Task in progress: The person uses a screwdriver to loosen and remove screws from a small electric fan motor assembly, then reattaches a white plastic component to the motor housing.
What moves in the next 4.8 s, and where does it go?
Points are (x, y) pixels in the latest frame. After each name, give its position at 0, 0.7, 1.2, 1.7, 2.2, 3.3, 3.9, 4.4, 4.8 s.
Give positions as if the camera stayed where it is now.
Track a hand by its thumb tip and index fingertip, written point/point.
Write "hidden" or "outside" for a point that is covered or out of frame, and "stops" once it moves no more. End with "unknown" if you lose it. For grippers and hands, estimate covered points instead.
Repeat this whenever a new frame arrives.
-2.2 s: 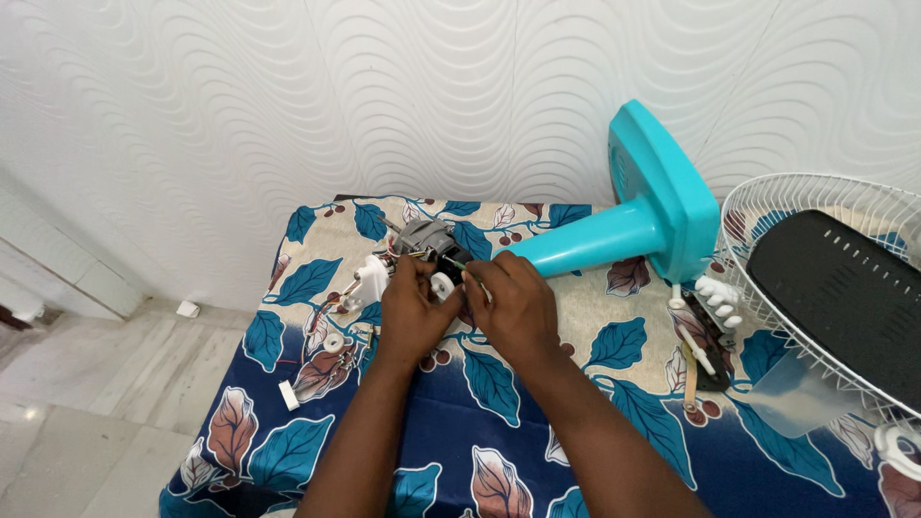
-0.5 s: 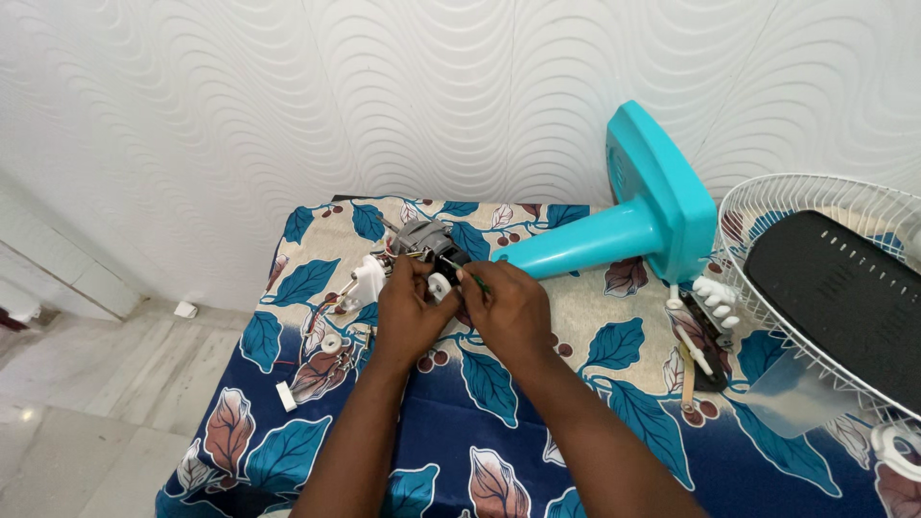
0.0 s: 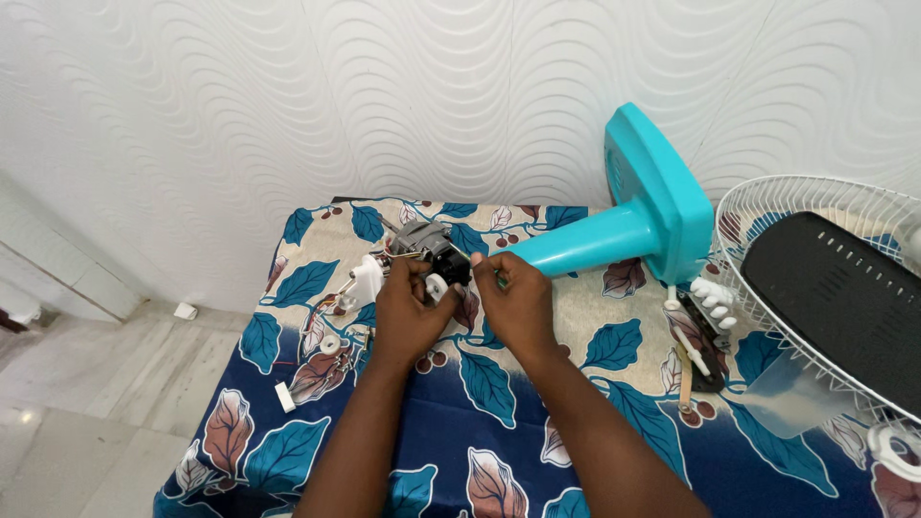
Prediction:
green-handled screwdriver: (485, 269) (486, 265) (469, 286) (486, 270) (477, 274) (471, 275) (473, 280) stops
left hand: (458, 289)/(425, 270) (418, 273)/(412, 258) (429, 278)/(429, 264) (455, 282)/(429, 272) (456, 289)/(431, 265) (467, 294)/(431, 272) (464, 295)/(431, 275) (467, 293)/(432, 273) (440, 293)/(419, 266)
right hand: (475, 257)/(481, 272) (474, 258)/(483, 264) (460, 290)/(465, 274) (474, 272)/(480, 266) (471, 278)/(467, 257) (465, 271)/(476, 283) (461, 276)/(470, 279) (462, 276)/(477, 282) (463, 275)/(480, 282)

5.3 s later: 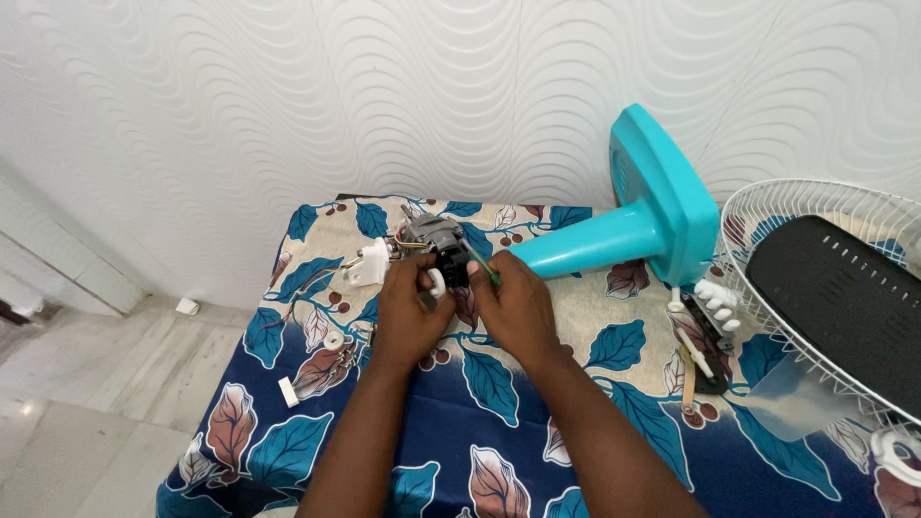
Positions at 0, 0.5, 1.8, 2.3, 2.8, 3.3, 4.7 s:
grey fan motor with black gearbox: (440, 243) (452, 239) (459, 235) (461, 238) stops
green-handled screwdriver: (486, 266) (499, 262) (495, 264) (501, 264) (506, 263) (510, 259) (497, 261)
white plastic fan neck joint with wires: (370, 263) (386, 244) (393, 257) (401, 256) (402, 259) (398, 256) (395, 256)
left hand: (446, 295)/(431, 258) (451, 295)/(450, 254) (464, 289)/(445, 259) (407, 277)/(392, 246) (416, 278)/(395, 254) (417, 276)/(402, 258) (425, 281)/(400, 250)
right hand: (470, 264)/(490, 279) (462, 270)/(493, 276) (463, 272)/(491, 274) (473, 273)/(495, 266) (476, 271)/(501, 236) (481, 273)/(495, 244) (473, 256)/(494, 286)

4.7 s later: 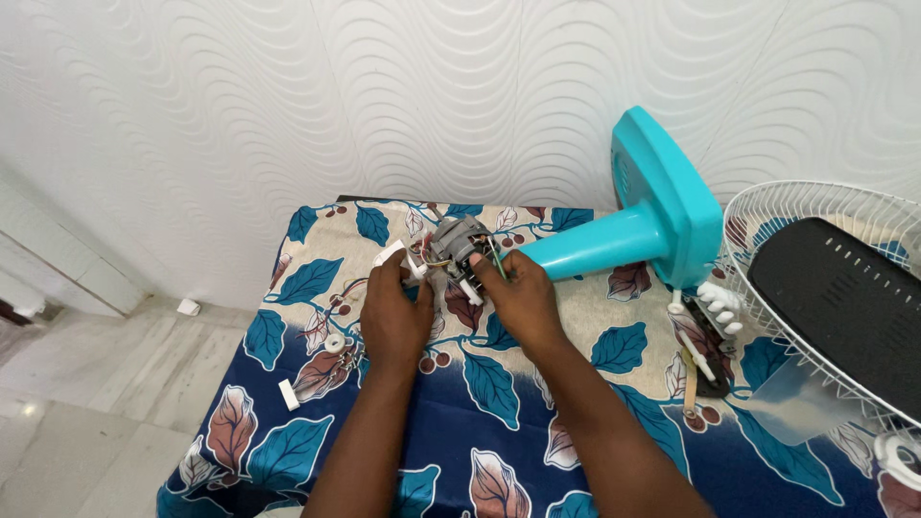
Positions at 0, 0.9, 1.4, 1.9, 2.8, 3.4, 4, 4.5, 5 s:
small white rectangular plastic piece: (288, 393) (288, 393) (288, 393) (288, 393) hidden hidden (311, 365) (287, 376) (302, 370)
left hand: (426, 283)/(402, 252) (410, 274)/(394, 246) (411, 271)/(395, 248) (431, 291)/(418, 268) (340, 328)/(349, 309) (301, 339)/(285, 356) (313, 315)/(299, 330) (315, 365)/(329, 358) (321, 369)/(337, 360)
right hand: (474, 258)/(495, 288) (466, 299)/(486, 305) (462, 288)/(482, 302) (464, 280)/(478, 296) (462, 271)/(488, 287) stops

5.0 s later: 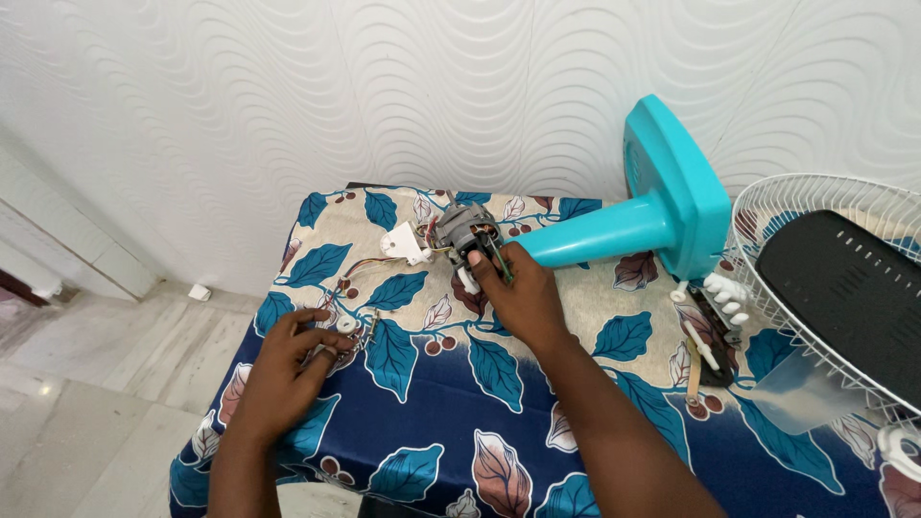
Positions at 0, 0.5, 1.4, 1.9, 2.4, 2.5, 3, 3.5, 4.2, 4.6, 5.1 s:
green-handled screwdriver: (502, 262) (513, 259) (518, 257) (513, 262) (508, 255) (508, 252) (518, 258) (517, 260) (515, 318) stops
white plastic fan neck joint with wires: (403, 245) (407, 240) (409, 240) (413, 237) (413, 238) (413, 238) (413, 238) (413, 238) (425, 223) stops
left hand: (331, 353)/(346, 344) (333, 352)/(342, 338) (343, 348)/(336, 333) (329, 338)/(331, 323) (329, 339)/(343, 321) (331, 333)/(335, 310) (459, 297)/(447, 263) (478, 302)/(461, 265) (450, 283)/(445, 256) (447, 281)/(441, 256) (445, 276)/(444, 256)
right hand: (472, 256)/(494, 277) (493, 250)/(499, 280) (500, 256)/(499, 278) (489, 258)/(495, 284) (493, 254)/(497, 287) (497, 254)/(498, 285) (502, 260)/(502, 287) (502, 262)/(519, 291) (494, 278)/(531, 310) (513, 300)/(531, 316) (617, 268)/(635, 278)

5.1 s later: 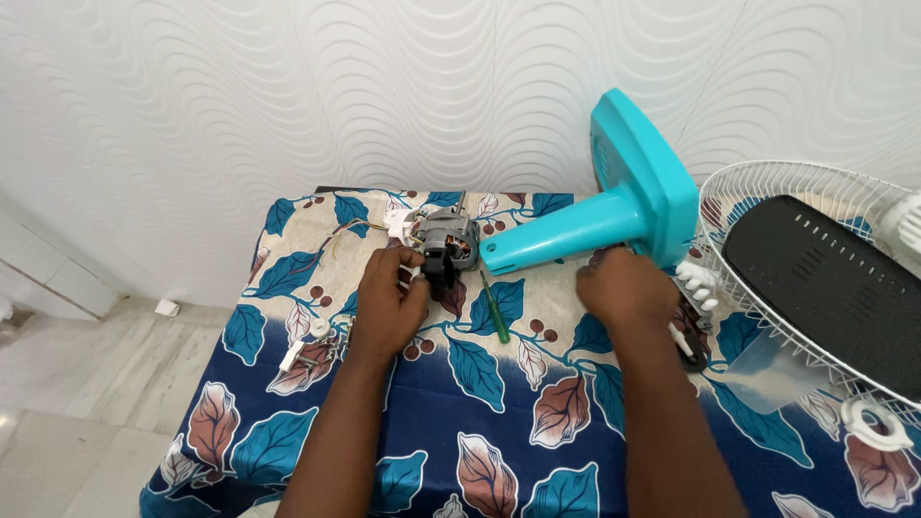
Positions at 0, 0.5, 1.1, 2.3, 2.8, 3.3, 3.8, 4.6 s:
grey fan motor with black gearbox: (448, 240) (448, 242) (447, 241) (450, 241) (440, 246) (424, 219) (422, 231) (427, 240)
white plastic oscillation pin: (679, 340) hidden hidden hidden hidden (533, 308) (475, 281) (459, 286)
left hand: (420, 280)/(418, 259) (418, 275)/(417, 259) (431, 265)/(421, 260) (448, 234)/(418, 253) (439, 248)/(424, 258) (395, 227)/(412, 223) (381, 227)/(419, 220) (410, 228)/(420, 231)
right hand: (590, 262)/(608, 271) (629, 300)/(669, 288) (593, 299)/(590, 286) (495, 290)/(501, 284) (498, 293)/(506, 286) (539, 333)/(535, 298) (488, 292)/(490, 275) (467, 285)/(469, 277)

